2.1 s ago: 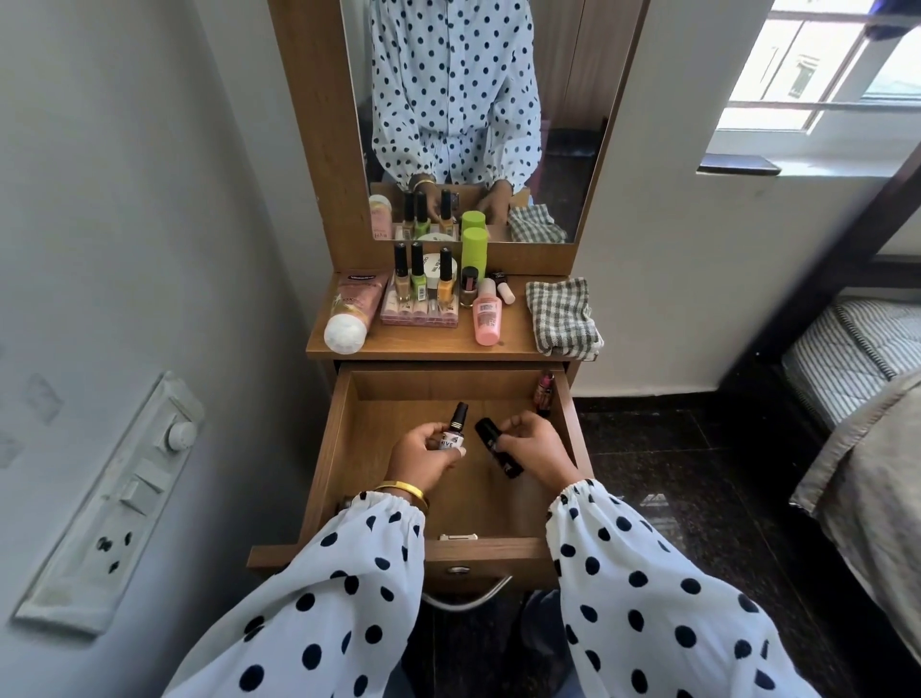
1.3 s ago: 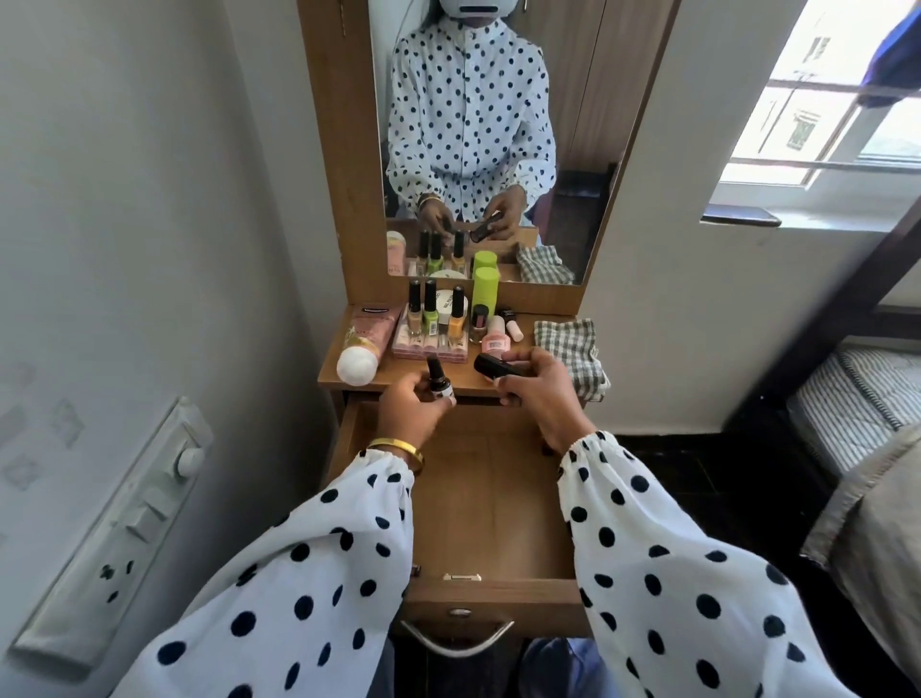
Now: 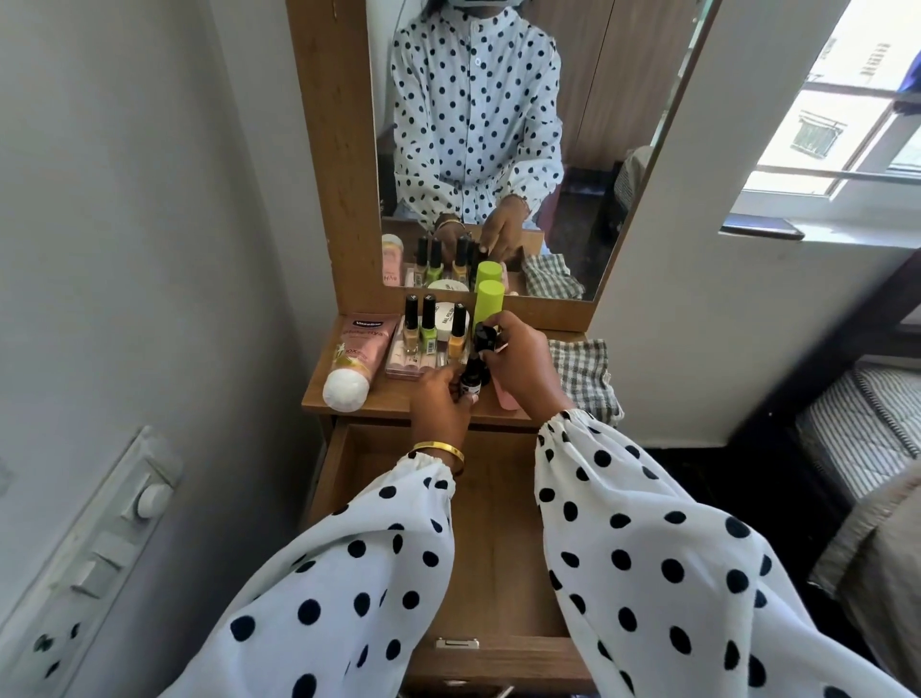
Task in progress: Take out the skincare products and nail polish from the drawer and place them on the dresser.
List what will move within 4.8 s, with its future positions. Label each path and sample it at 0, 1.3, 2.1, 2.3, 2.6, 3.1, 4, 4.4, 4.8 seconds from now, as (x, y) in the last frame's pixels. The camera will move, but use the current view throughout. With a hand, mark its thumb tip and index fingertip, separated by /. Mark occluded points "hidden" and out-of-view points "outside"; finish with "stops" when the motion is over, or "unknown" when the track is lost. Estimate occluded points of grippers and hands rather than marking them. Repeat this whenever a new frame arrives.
pink lip balm with red-orange cap: hidden hidden hidden hidden hidden (467, 499) (451, 501) (449, 501) (425, 441)
slim brownish nail polish with black cap: hidden hidden hidden hidden hidden hidden hidden (494, 513) (473, 435)
left hand: (472, 399)/(461, 364) (459, 496)/(465, 480) (462, 500)/(468, 488) (464, 499)/(470, 488) (466, 499)/(472, 490) (449, 486)/(453, 486) (444, 500)/(439, 485) (448, 500)/(442, 481) (423, 435)/(423, 410)
right hand: (489, 354)/(486, 326) (548, 477)/(547, 497) (550, 483)/(550, 480) (546, 474)/(545, 471) (543, 488)/(541, 492) (481, 483)/(477, 493) (536, 516)/(531, 487) (495, 510)/(506, 510) (488, 425)/(486, 409)

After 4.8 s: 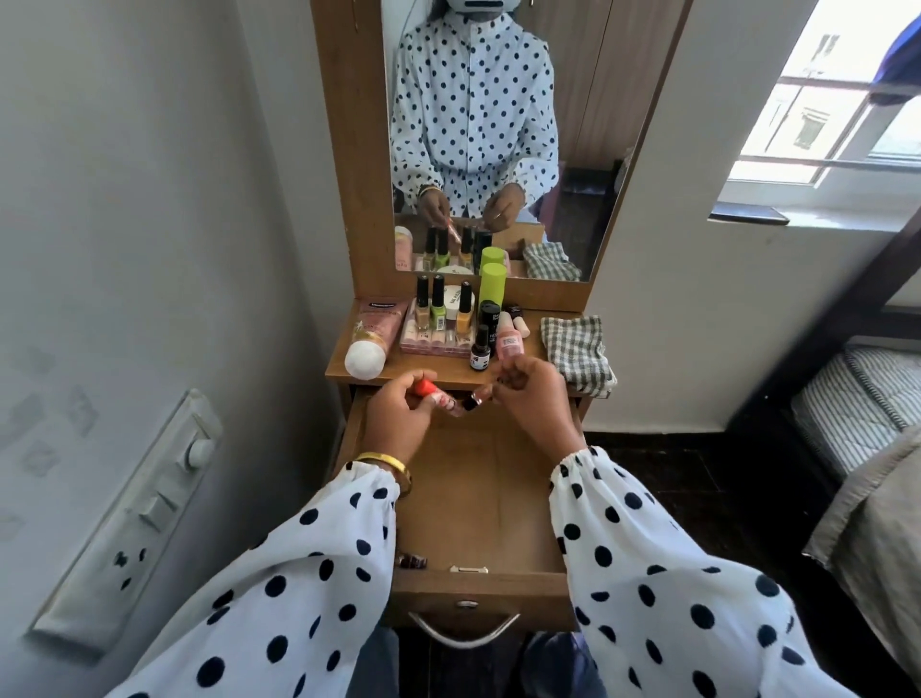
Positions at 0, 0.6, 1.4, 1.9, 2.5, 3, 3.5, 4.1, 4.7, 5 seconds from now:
pink lip balm with red-orange cap: (437, 396) (444, 319) (455, 310) (454, 310) (427, 301) (457, 306) (460, 325) stops
slim brownish nail polish with black cap: (479, 396) (465, 316) (465, 302) (466, 302) hidden hidden hidden hidden hidden hidden
rose-brown nail polish with dark cap: (412, 561) (412, 561) (412, 561) (412, 561) (412, 561) (412, 561) (412, 561) (412, 561) (412, 561) (383, 560)
left hand: (435, 394)/(435, 373) (437, 320)/(446, 298) (450, 315)/(451, 283) (452, 318)/(451, 287) (426, 299)/(405, 282) (439, 339)/(441, 327) (437, 362)/(447, 352) (436, 364)/(445, 356) (366, 458)/(379, 450) (369, 468)/(384, 463)
right hand: (493, 386)/(491, 372) (477, 301)/(466, 291) (480, 303)/(469, 299) (480, 303)/(469, 297) (460, 297)/(460, 282) (474, 284)/(468, 275) (466, 298)/(454, 291) (467, 294)/(457, 278) (414, 508)/(416, 505) (399, 549)/(408, 543)

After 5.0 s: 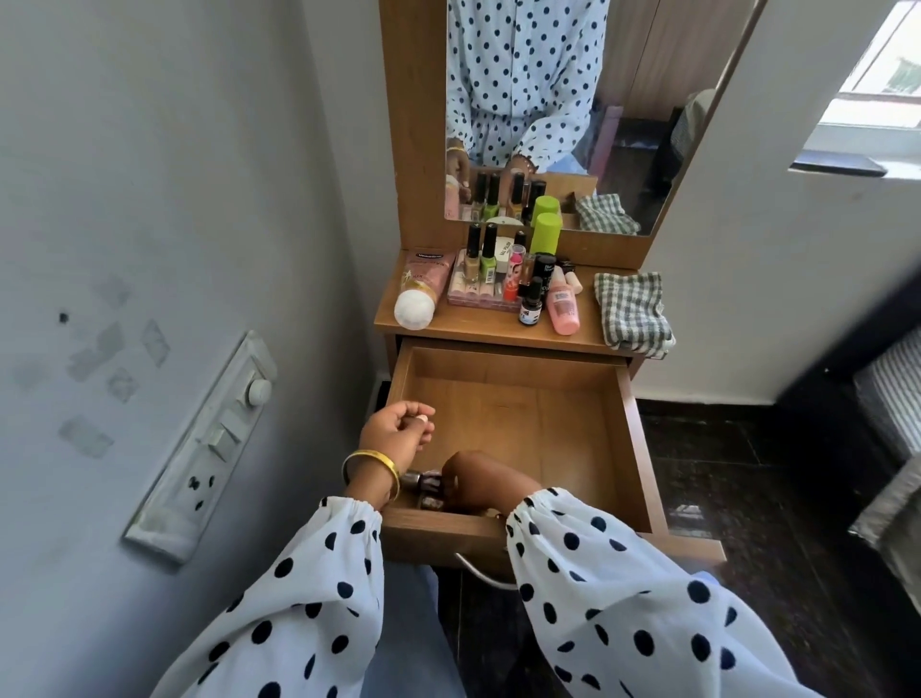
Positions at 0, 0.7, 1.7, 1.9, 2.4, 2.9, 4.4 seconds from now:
rose-brown nail polish with dark cap: (433, 504) (454, 442) (427, 419) (425, 417) (406, 408) (424, 415) (450, 381)
silver nail polish with dark cap: (422, 481) (422, 481) (422, 481) (422, 503) (457, 418) (484, 420) (492, 388)
left hand: (419, 417)/(433, 413) (438, 431)/(449, 424) (415, 412)/(437, 418) (421, 405)/(437, 418) (400, 400)/(420, 404) (420, 408)/(436, 410) (453, 378)/(447, 369)
right hand: (445, 496)/(453, 491) (464, 442)/(459, 429) (444, 496)/(430, 472) (439, 494)/(433, 483) (472, 420)/(455, 430) (472, 427)/(469, 417) (489, 383)/(489, 378)

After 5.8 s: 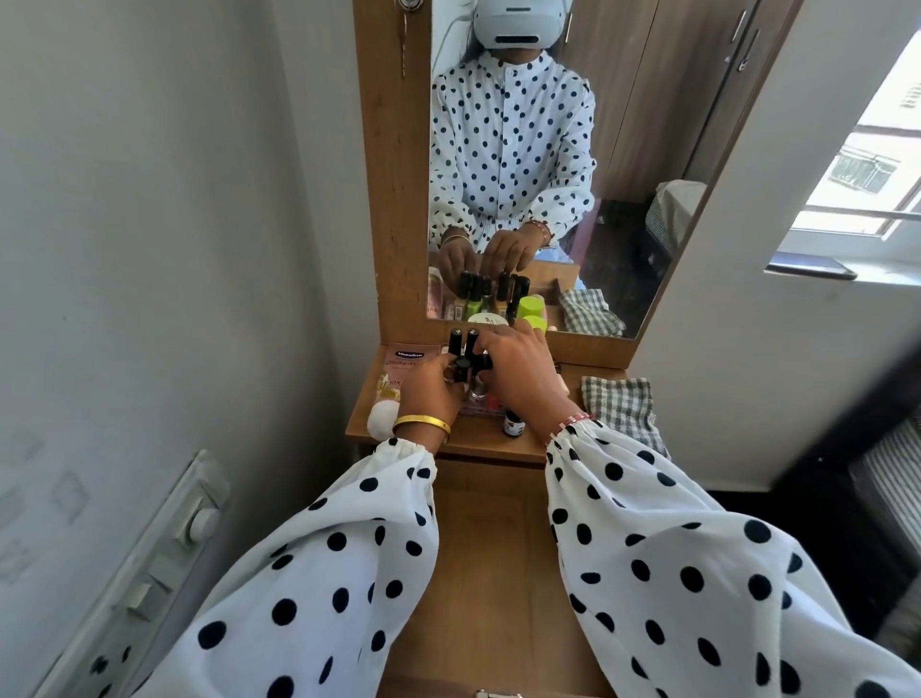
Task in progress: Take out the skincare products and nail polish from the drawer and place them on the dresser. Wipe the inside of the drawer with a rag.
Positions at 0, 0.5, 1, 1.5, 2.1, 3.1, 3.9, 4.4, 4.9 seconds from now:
checkered rag: (622, 410) (622, 410) (613, 405) (612, 403) (547, 435) (549, 480) (554, 533) (482, 506) (405, 641)
left hand: (459, 379)/(459, 354) (450, 374)/(446, 349) (545, 455)/(557, 436) (581, 480)/(585, 468) (546, 451)/(557, 454) (466, 561)/(484, 576) (383, 518)/(386, 485) (352, 536)/(358, 492) (350, 534)/(354, 494)
right hand: (491, 361)/(478, 342) (491, 362)/(493, 346) (597, 448)/(610, 425) (641, 456)/(634, 427) (558, 519)/(571, 460) (569, 539)/(571, 513) (562, 562)/(562, 539) (480, 546)/(490, 504) (387, 647)/(378, 609)

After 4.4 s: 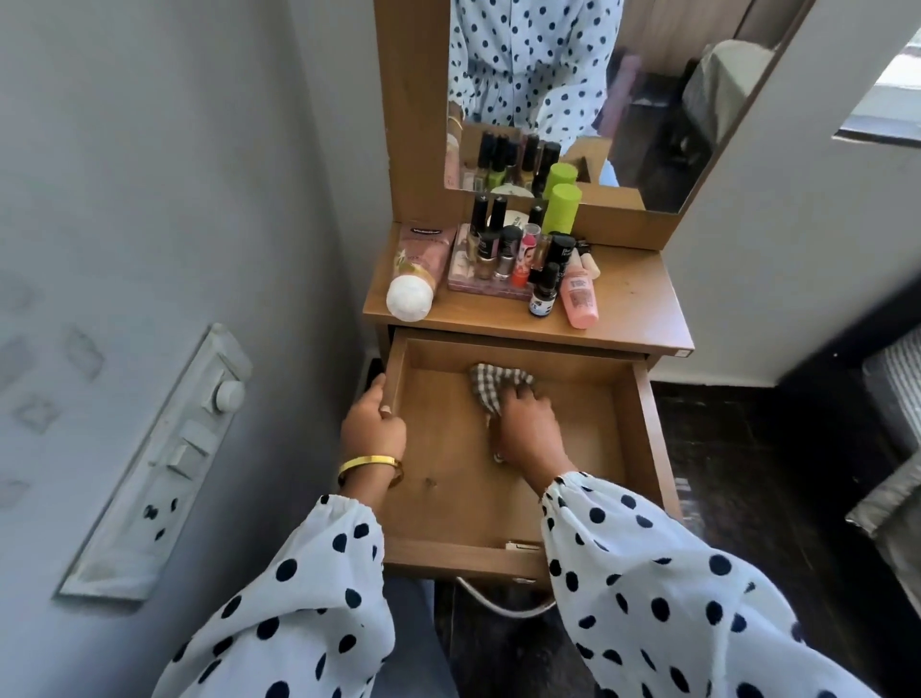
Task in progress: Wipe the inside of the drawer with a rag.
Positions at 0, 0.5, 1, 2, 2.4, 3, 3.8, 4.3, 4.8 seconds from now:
checkered rag: (498, 391) (426, 500) (416, 399) (468, 458) (454, 447) (540, 489) (414, 377) (426, 478) (413, 434)
right hand: (500, 423)/(509, 386) (416, 505)/(404, 475) (426, 402)/(423, 367) (471, 445)/(482, 402) (477, 462)/(466, 418) (555, 486)/(555, 463) (426, 372)/(426, 356) (414, 469)/(406, 461) (425, 422)/(413, 408)

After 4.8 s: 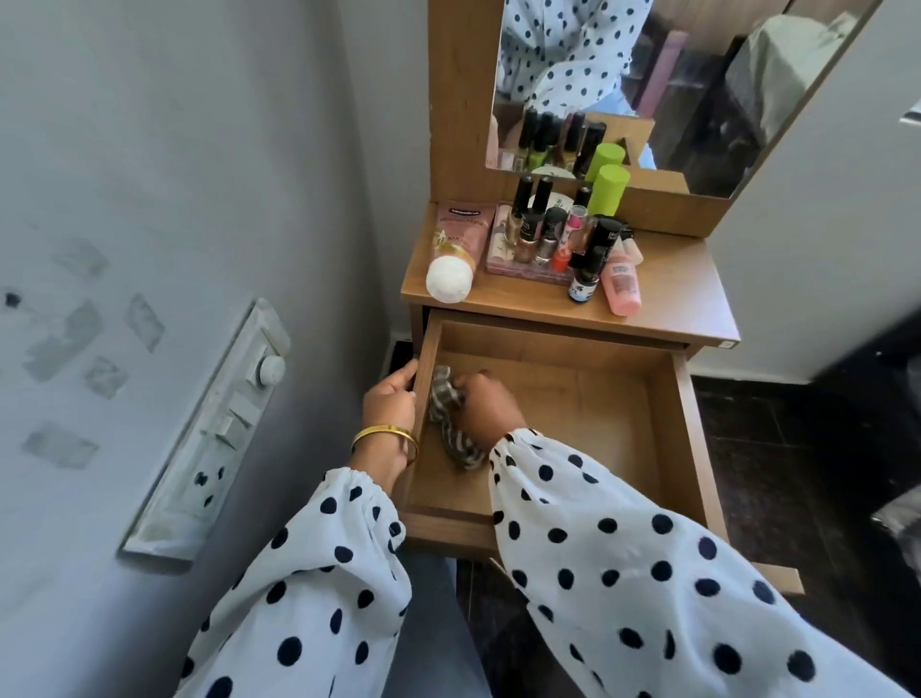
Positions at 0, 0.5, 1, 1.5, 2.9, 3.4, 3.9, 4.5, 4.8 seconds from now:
checkered rag: (450, 417) (448, 488) (607, 510) (674, 379) hidden (594, 426) (590, 370) (468, 430) (456, 486)
left hand: (411, 400)/(416, 361) (411, 391)/(423, 356) (550, 426)/(570, 406) (546, 439)/(560, 422) (538, 422)/(551, 406) (492, 397)/(507, 374) (424, 396)/(416, 363) (419, 389)/(418, 365) (416, 396)/(416, 368)
right hand: (461, 407)/(449, 391) (454, 484)/(439, 478) (624, 508)/(625, 509) (632, 424)/(646, 420) (614, 482)/(612, 472) (604, 413)/(606, 399) (594, 377)/(643, 349) (467, 431)/(449, 409) (457, 471)/(433, 445)

